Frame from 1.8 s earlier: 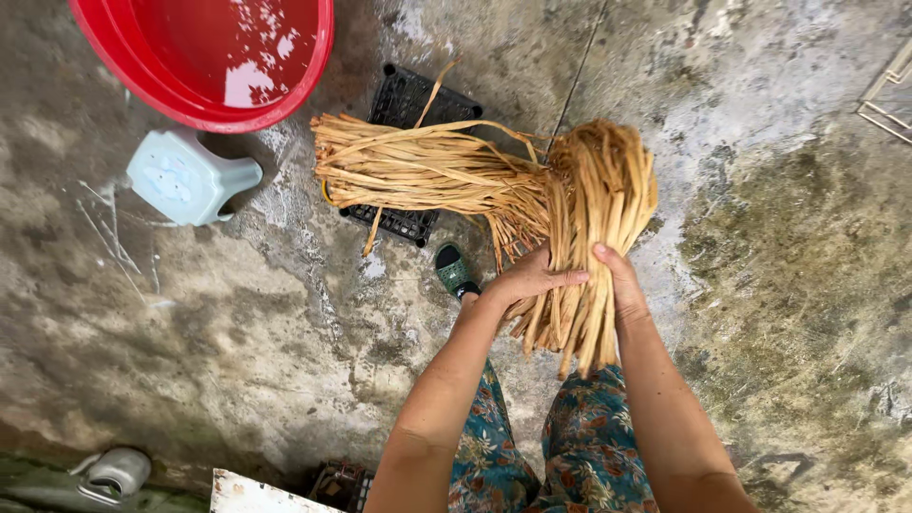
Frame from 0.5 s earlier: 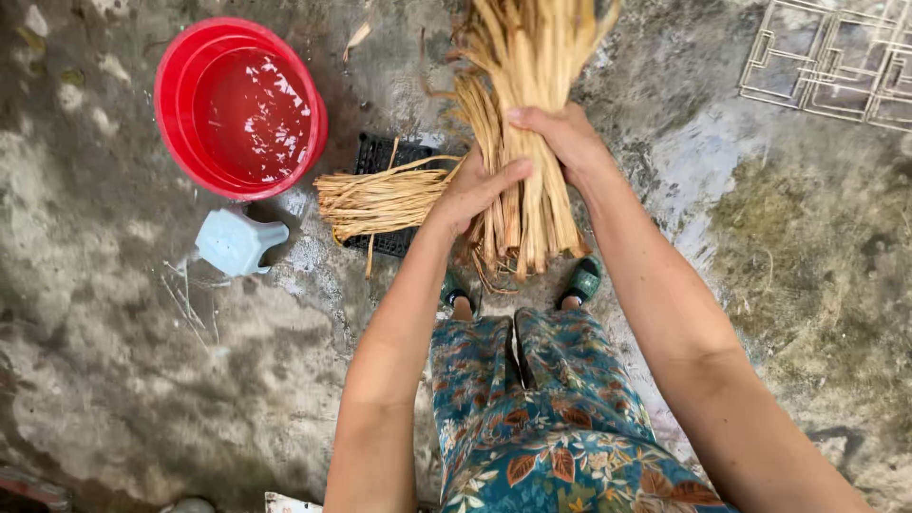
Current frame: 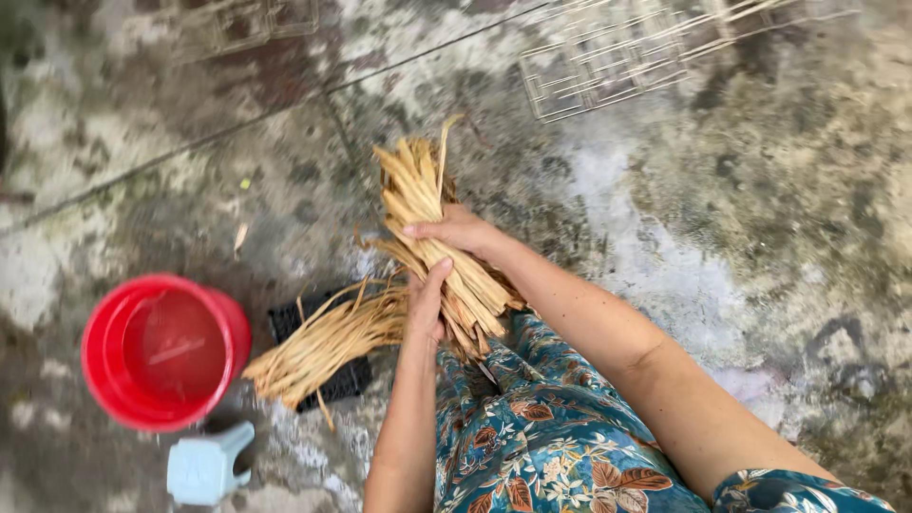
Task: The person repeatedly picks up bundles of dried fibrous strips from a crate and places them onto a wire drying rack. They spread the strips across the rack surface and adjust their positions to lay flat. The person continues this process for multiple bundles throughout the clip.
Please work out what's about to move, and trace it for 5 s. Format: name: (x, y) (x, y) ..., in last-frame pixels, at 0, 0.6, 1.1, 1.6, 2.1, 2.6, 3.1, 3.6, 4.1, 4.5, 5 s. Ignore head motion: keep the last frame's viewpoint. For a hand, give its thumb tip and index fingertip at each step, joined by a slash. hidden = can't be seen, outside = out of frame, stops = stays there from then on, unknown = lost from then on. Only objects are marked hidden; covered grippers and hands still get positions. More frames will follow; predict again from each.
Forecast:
bundle of dried tan fibrous strips: (432, 235) (593, 180) (691, 92) outside outside outside outside outside outside outside outside
left hand: (447, 259)/(425, 244) (594, 201)/(581, 189) (687, 91)/(681, 94) (910, 7)/(885, 21) outside outside outside outside outside outside (803, 3)/(773, 4)
right hand: (397, 230)/(403, 216) (576, 165)/(578, 145) (714, 87)/(711, 40) outside outside outside outside outside outside outside (837, 0)/outside

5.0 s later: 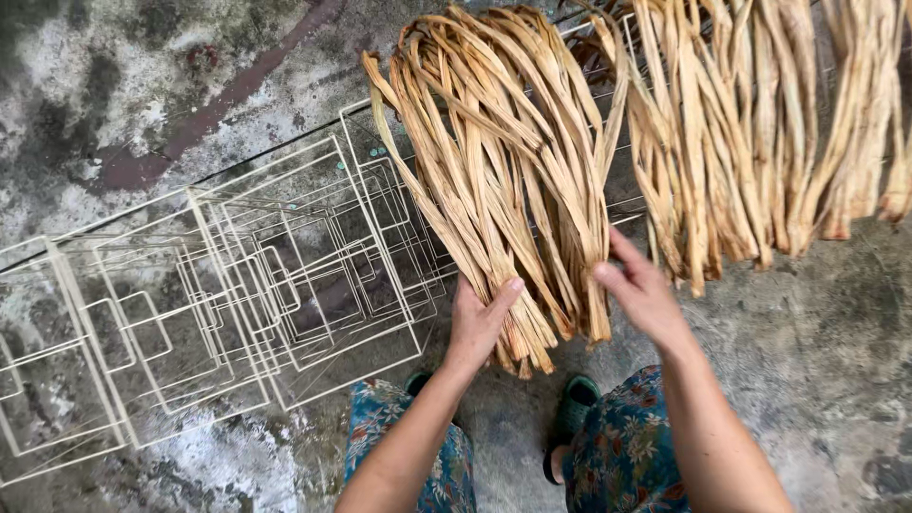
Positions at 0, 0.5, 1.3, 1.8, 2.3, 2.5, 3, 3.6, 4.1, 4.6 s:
bundle of dried tan fibrous strips: (502, 168) (504, 188) (508, 184) (512, 190) (495, 187) (499, 177) (484, 176) (482, 186) stops
left hand: (517, 284)/(490, 255) (502, 272)/(485, 240) (495, 267)/(477, 229) (462, 266)/(435, 234) (480, 155)/(384, 109) (467, 152)/(399, 96) (423, 111)/(354, 98) (411, 128)/(380, 97) (430, 130)/(356, 103) (418, 123)/(401, 98)
right hand: (597, 265)/(608, 224) (548, 112)/(591, 51) (605, 133)/(640, 76) (634, 147)/(658, 105) (506, 148)/(525, 93) (520, 107)/(513, 70) (506, 132)/(509, 83) (502, 148)/(515, 92) (491, 198)/(491, 128) (481, 239)/(493, 185)

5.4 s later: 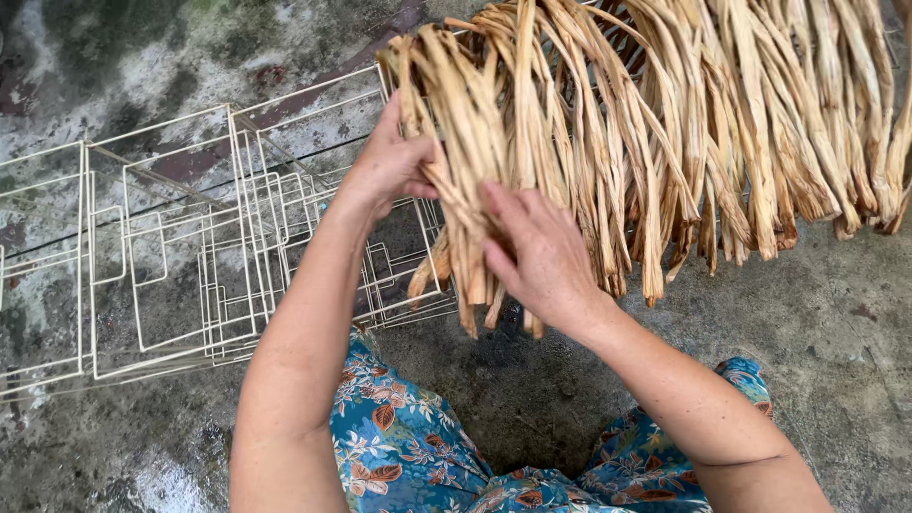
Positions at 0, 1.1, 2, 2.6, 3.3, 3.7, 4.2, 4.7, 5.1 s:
left hand: (437, 149)/(404, 86) (477, 193)/(437, 85) (525, 84)/(499, 94) (451, 120)/(432, 76) (473, 47)/(437, 53) (553, 44)/(572, 6) (548, 81)/(562, 86) (620, 115)/(626, 81) (650, 169)/(610, 87)
right hand: (484, 242)/(488, 188) (510, 270)/(506, 221) (543, 225)/(569, 168) (577, 210)/(577, 182) (554, 223)/(563, 181) (590, 201)/(595, 177) (667, 174)/(676, 148) (604, 207)/(611, 184) (640, 215)/(635, 211)

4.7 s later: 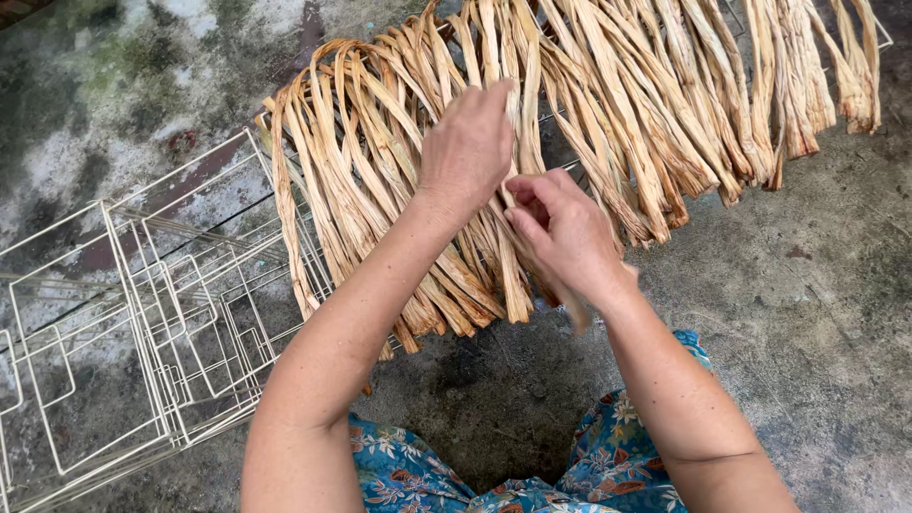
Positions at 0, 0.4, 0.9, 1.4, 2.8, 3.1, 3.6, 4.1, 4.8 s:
bundle of dried tan fibrous strips: (413, 178) (413, 184) (415, 181) (408, 186) (399, 205) (394, 201) (400, 197) (386, 220) (395, 211)
left hand: (512, 121)/(509, 88) (553, 166)/(498, 96) (543, 172)/(503, 89) (508, 227)/(524, 157) (437, 283)/(394, 285) (398, 287)/(376, 280) (413, 283)/(385, 268) (361, 260)/(313, 242) (352, 266)/(312, 228)
right hand: (515, 212)/(518, 188) (558, 210)/(555, 206) (588, 192)/(596, 193) (605, 204)/(630, 167) (469, 280)/(483, 260) (457, 298)/(463, 274) (444, 290)/(449, 285) (445, 303)/(455, 268) (464, 297)/(475, 261)

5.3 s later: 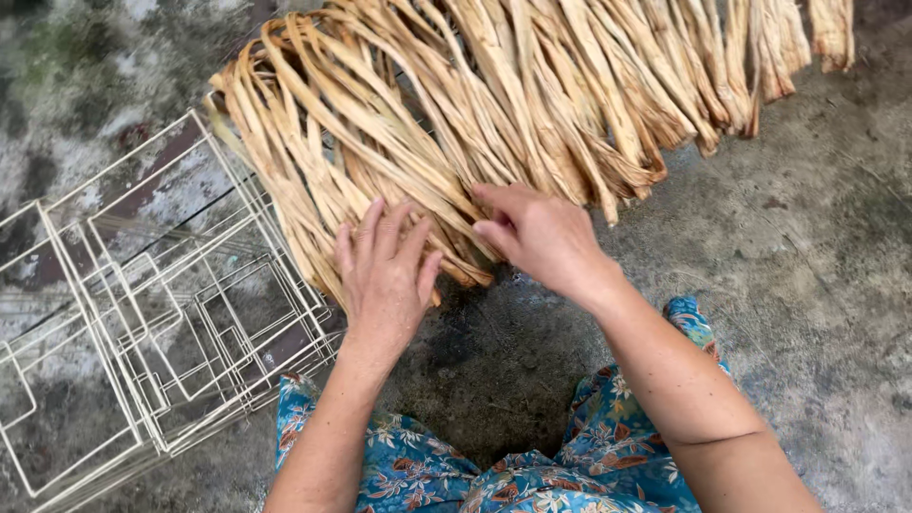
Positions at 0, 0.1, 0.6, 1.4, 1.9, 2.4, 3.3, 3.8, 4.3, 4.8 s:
left hand: (439, 258)/(426, 222) (434, 255)/(422, 224) (447, 250)/(449, 227) (507, 269)/(527, 232) (499, 272)/(513, 238) (506, 276)/(516, 253) (503, 264)/(515, 238) (514, 295)/(530, 278) (494, 312)/(527, 288) (466, 333)/(472, 305)
right hand: (483, 223)/(487, 187) (517, 189)/(525, 164) (598, 152)/(612, 139) (584, 164)/(597, 133) (573, 152)/(594, 118) (651, 134)/(656, 110) (556, 161)/(563, 148) (588, 149)/(595, 144) (595, 128)/(592, 125) (613, 147)/(603, 156)

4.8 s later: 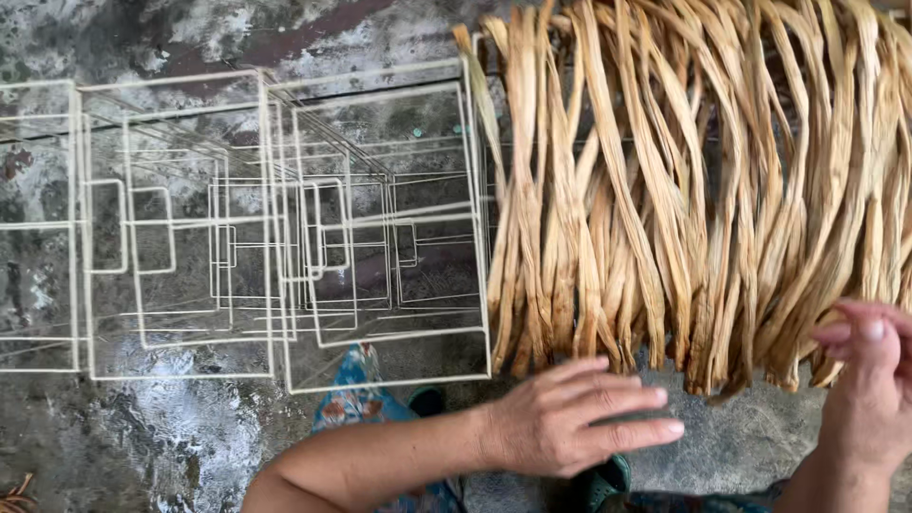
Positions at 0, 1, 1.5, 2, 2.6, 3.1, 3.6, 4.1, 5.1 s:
left hand: (626, 440)/(665, 433) outside unknown
right hand: (871, 327)/(844, 322) outside unknown

